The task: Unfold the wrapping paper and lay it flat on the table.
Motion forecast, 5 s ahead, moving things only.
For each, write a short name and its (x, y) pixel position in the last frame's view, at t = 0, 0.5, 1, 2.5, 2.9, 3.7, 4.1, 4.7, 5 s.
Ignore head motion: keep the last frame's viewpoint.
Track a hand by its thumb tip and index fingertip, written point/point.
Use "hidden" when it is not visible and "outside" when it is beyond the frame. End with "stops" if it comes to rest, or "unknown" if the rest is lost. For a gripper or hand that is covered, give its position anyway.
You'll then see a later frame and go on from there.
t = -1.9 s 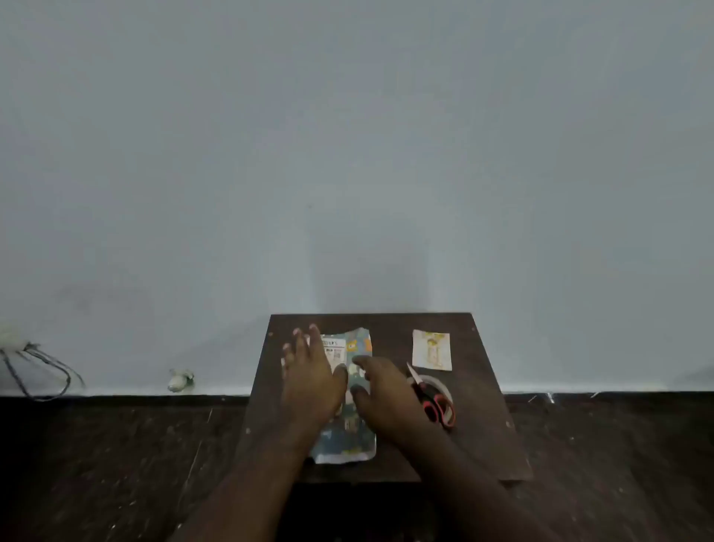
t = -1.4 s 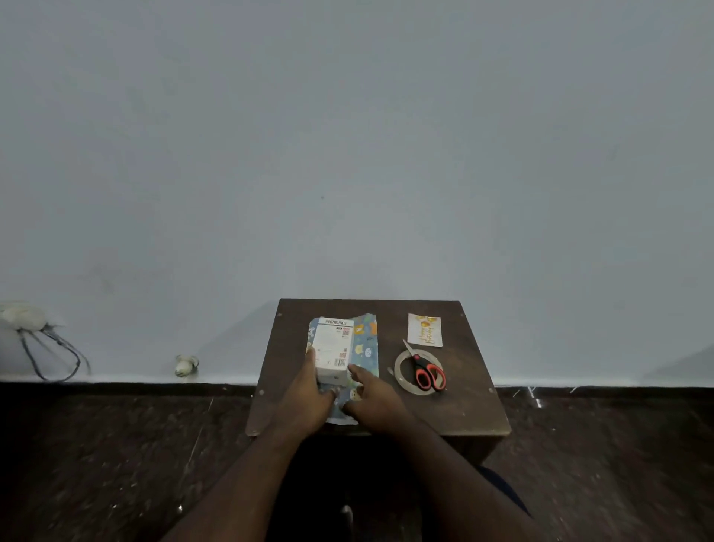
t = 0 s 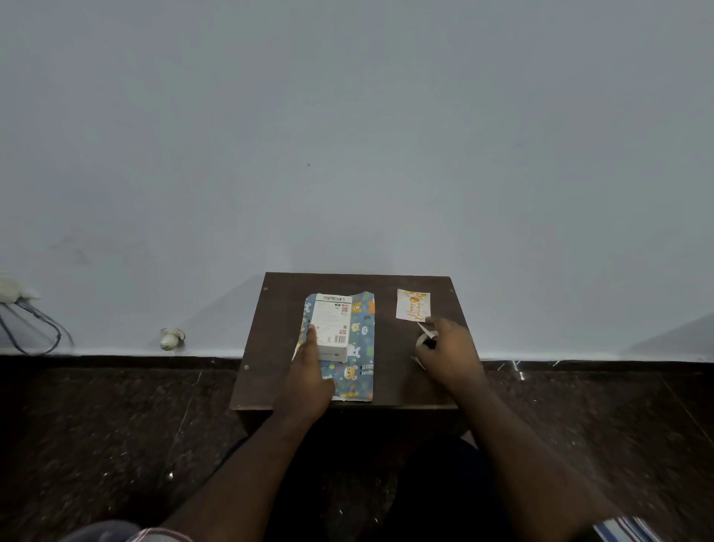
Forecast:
blue patterned wrapping paper: (349, 350) (347, 344) (401, 296) (371, 339) (370, 322) (361, 340) (327, 313) (318, 294) (327, 294)
red and black scissors: (431, 339) (448, 353) stops
left hand: (332, 378)/(309, 326) (347, 345)/(306, 327) (337, 335)/(302, 315) (295, 370)/(312, 343) (276, 361)/(286, 329) (296, 332)/(308, 300) (346, 355)/(355, 305) (335, 325)/(348, 297) (343, 327)/(353, 302)
right hand: (421, 345)/(424, 334) (365, 360)/(365, 340) (439, 327)/(435, 303) (429, 321)/(430, 305) (430, 341)/(444, 327) (413, 348)/(429, 338) (369, 354)/(377, 331) (327, 341)/(346, 319) (327, 345)/(345, 319)

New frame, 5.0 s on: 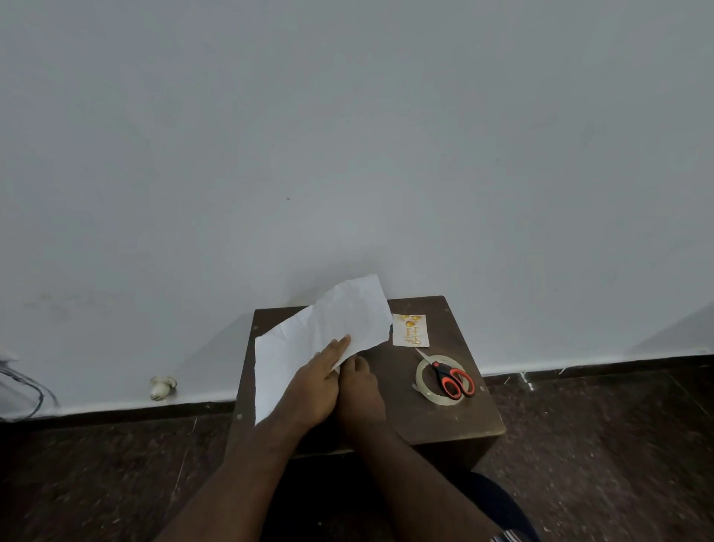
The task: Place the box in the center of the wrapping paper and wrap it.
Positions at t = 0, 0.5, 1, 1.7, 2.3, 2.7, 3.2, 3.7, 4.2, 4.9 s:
blue patterned wrapping paper: (314, 338) (314, 361) (309, 386) (272, 390) (272, 390) (272, 390) (272, 390) (272, 390) (272, 390) (287, 404)
small white product box: hidden (397, 325) (404, 316) (343, 366) (327, 351) (318, 362) (327, 374) (316, 378) (318, 376) (318, 372)
left hand: (338, 362)/(346, 334) (337, 386)/(349, 350) (342, 413)/(342, 375) (347, 403)/(322, 362) (321, 360)/(312, 355) (309, 364)/(315, 362) (311, 371)/(300, 370) (331, 405)/(299, 356) (332, 401)/(300, 358) (332, 395)/(299, 356)
right hand: (323, 381)/(340, 352) (374, 351)/(409, 317) (395, 347)/(417, 319) (376, 379)/(354, 387) (337, 375)/(355, 354) (326, 396)/(338, 350) (357, 369)/(357, 378) (354, 378)/(356, 386) (384, 380)/(388, 367) (377, 407)/(409, 369)

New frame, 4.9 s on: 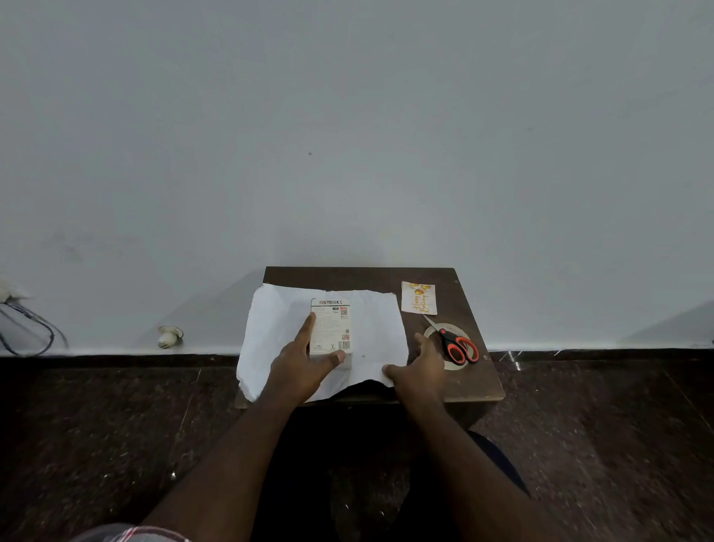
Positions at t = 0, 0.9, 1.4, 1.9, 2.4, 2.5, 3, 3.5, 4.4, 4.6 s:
blue patterned wrapping paper: (318, 342) (300, 331) (315, 341) (314, 343) (302, 334) (302, 332) (297, 327) (294, 331) (310, 338) (311, 337)
small white product box: (330, 330) (331, 328) (331, 329) (331, 330) (330, 329) (330, 329) (330, 328) (322, 330) (319, 321) (319, 320)
left hand: (343, 352)/(311, 314) (343, 350)/(312, 315) (341, 349)/(311, 314) (341, 349)/(311, 315) (339, 350)/(312, 314) (338, 350)/(311, 314) (339, 347)/(310, 313) (326, 350)/(311, 313) (326, 338)/(323, 313) (326, 337)/(321, 313)
right hand: (384, 367)/(418, 335) (352, 346)/(357, 321) (375, 376)/(415, 345) (384, 379)/(385, 364) (350, 364)/(346, 327) (348, 352)/(353, 322) (355, 310)/(354, 304) (326, 330)/(325, 319) (316, 387)/(358, 333) (319, 368)/(357, 333)

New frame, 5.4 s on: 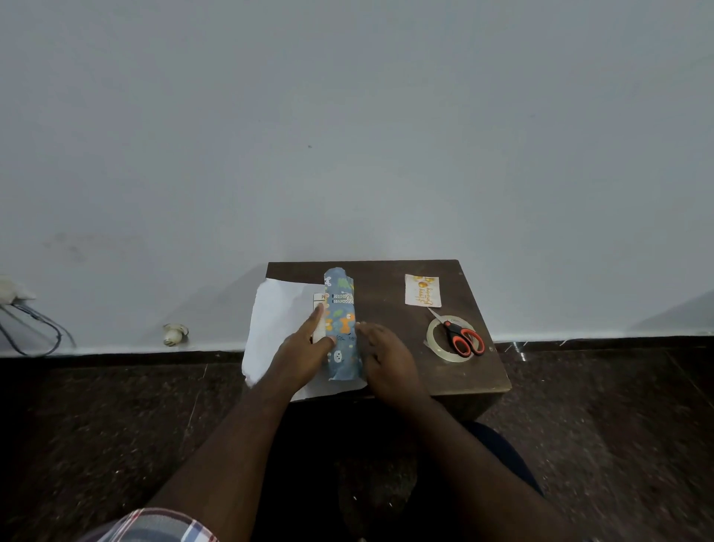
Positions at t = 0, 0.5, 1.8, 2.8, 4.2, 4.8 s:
blue patterned wrapping paper: (315, 332) (315, 331) (347, 323) (343, 326) (356, 344) (354, 345)
small white product box: (322, 316) (330, 316) (356, 327) (340, 327) hidden hidden
left hand: (331, 334)/(318, 305) (331, 331)/(329, 315) (335, 367)/(345, 313) (342, 296)/(346, 260) (348, 345)/(361, 335) (347, 347)/(358, 333)
right hand: (367, 349)/(360, 323) (355, 346)/(343, 322) (359, 355)/(355, 339) (348, 354)/(351, 337) (413, 347)/(407, 337) (400, 335)/(406, 322)

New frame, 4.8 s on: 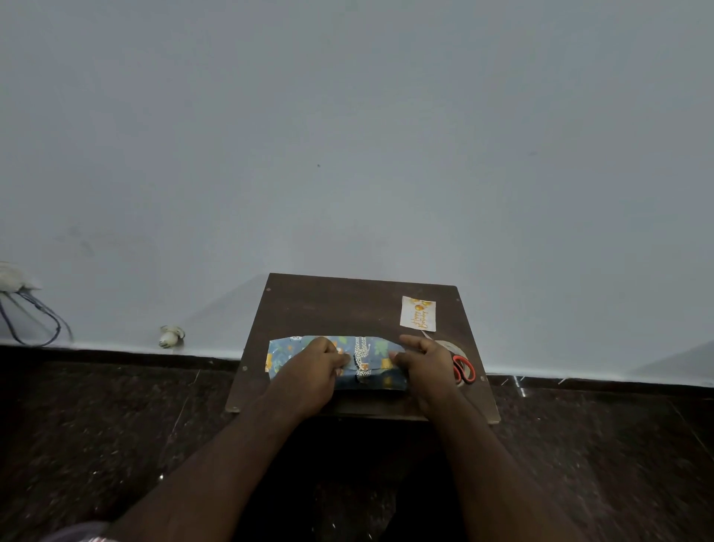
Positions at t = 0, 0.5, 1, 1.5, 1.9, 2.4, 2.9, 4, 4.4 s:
blue patterned wrapping paper: (344, 361) (343, 362) (343, 361) (337, 362) (334, 363) (336, 361) (335, 362) (333, 362) (329, 363)
left hand: (336, 362)/(349, 350) (337, 360)/(350, 347) (338, 361)/(349, 349) (320, 359)/(335, 348) (278, 335)/(280, 354) (287, 348)/(281, 350) (280, 333)/(277, 342) (324, 361)/(329, 351) (307, 365)/(325, 361)
right hand: (391, 355)/(398, 342) (393, 348)/(400, 334) (403, 348)/(411, 332) (348, 365)/(342, 350) (348, 367)/(342, 358) (341, 373)/(338, 354) (342, 374)/(338, 358) (351, 383)/(338, 363) (352, 353)/(343, 344)

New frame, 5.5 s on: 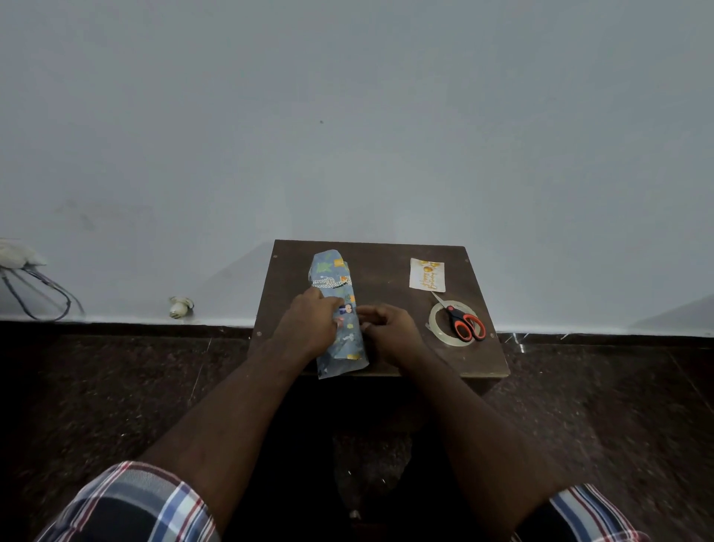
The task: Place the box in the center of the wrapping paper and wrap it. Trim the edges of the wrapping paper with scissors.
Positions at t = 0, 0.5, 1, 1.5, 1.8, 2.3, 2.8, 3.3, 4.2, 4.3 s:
red and black scissors: (460, 318) (460, 318) (460, 318) (460, 318) (460, 318) (448, 309) (458, 311) (384, 368) (374, 396) (374, 396)
left hand: (339, 319)/(339, 298) (340, 320)/(338, 300) (336, 317)/(339, 298) (338, 317)/(345, 294) (337, 318)/(356, 299) (340, 318)/(353, 294) (337, 332)/(340, 324) (352, 362)/(345, 343) (354, 355)/(343, 349) (354, 354)/(343, 350)
right hand: (366, 329)/(355, 318) (370, 335)/(365, 338) (355, 344)/(363, 353) (351, 342)/(360, 353) (354, 339)/(353, 333) (444, 317)/(436, 321) (460, 319)/(466, 318) (392, 385)/(391, 370) (371, 403)/(369, 395) (372, 404)/(369, 397)

